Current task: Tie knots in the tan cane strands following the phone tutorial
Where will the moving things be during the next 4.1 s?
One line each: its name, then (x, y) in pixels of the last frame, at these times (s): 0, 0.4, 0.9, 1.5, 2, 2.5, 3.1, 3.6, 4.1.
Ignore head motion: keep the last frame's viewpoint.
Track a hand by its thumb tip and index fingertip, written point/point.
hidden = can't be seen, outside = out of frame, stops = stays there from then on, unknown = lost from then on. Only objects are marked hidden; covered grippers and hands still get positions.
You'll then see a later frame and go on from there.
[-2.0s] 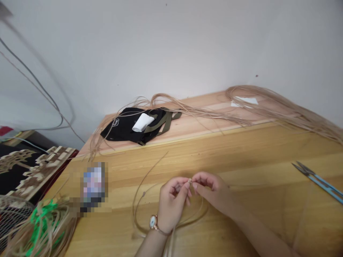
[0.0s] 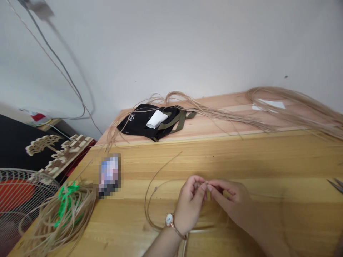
right hand: (209, 187)/(206, 193) (208, 186)/(208, 195) (209, 187)/(206, 193) (208, 187)/(205, 190) (209, 188)/(203, 191) (207, 186)/(203, 189) (203, 189)/(202, 188) stops

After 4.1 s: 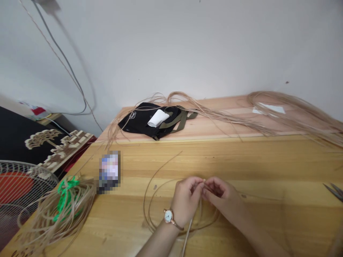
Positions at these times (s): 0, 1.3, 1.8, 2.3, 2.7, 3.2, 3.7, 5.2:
knotted tan cane strands: (204, 185) hidden (195, 182) (193, 179) (195, 177) (196, 177) (195, 177) (200, 179)
right hand: (202, 188)/(204, 191) (162, 194)/(156, 181) (104, 189)/(111, 172) (189, 178)/(185, 170) (202, 181)/(199, 178) (203, 183)/(199, 180) (202, 185)/(197, 180) (202, 177)/(200, 179)

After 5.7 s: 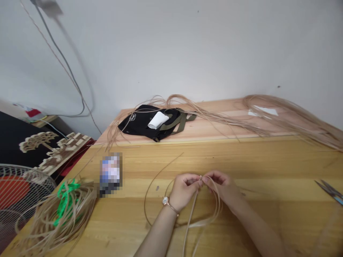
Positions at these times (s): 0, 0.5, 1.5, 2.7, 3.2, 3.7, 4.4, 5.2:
knotted tan cane strands: (201, 179) (200, 179) (200, 179) (200, 179) (200, 177) (195, 185) (197, 177) (200, 178)
right hand: (202, 178)/(203, 181) (205, 180)/(203, 176) (204, 179)/(201, 174) (199, 161)/(195, 155) (115, 188)/(113, 179) (182, 159)/(179, 152) (207, 179)/(205, 185) (207, 180)/(208, 187)

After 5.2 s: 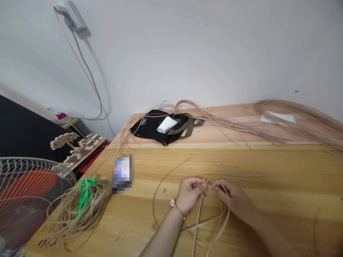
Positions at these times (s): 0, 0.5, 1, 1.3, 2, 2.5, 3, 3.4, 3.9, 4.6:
right hand: (213, 187)/(214, 194) (222, 192)/(218, 195) (145, 194)/(147, 186) (118, 192)/(124, 177) (118, 191)/(125, 177) (119, 191)/(124, 178) (119, 191)/(124, 178) (119, 191)/(124, 175) (204, 178)/(201, 169) (214, 190)/(210, 195)

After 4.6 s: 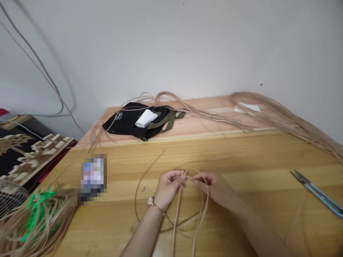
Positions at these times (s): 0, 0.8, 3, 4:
knotted tan cane strands: (185, 176) (180, 172) (234, 256) (230, 250)
left hand: (188, 176)/(187, 180) (183, 173)/(183, 176) outside outside
right hand: (193, 181)/(191, 187) (229, 175)/(228, 179) unknown

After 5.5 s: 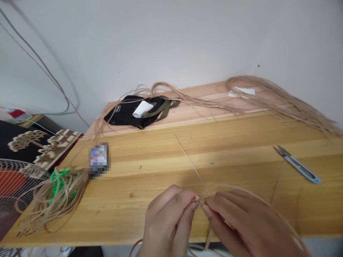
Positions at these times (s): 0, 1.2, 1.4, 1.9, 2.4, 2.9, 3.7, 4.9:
knotted tan cane strands: (199, 201) (201, 201) (197, 197) (174, 178) (179, 185) (177, 198) (179, 199) (182, 168)
left hand: (192, 205)/(203, 205) (194, 203)/(207, 199) (193, 201)/(203, 202) (172, 181)/(173, 194) (177, 190)/(181, 203) (184, 208)/(185, 214) (183, 202)/(183, 212) (187, 171)/(187, 176)
right hand: (213, 208)/(212, 225) (211, 209)/(204, 218) (200, 204)/(202, 214) (211, 162)/(200, 160) (181, 180)/(182, 189) (177, 192)/(175, 191) (149, 154)/(145, 158) (142, 132)/(137, 130)

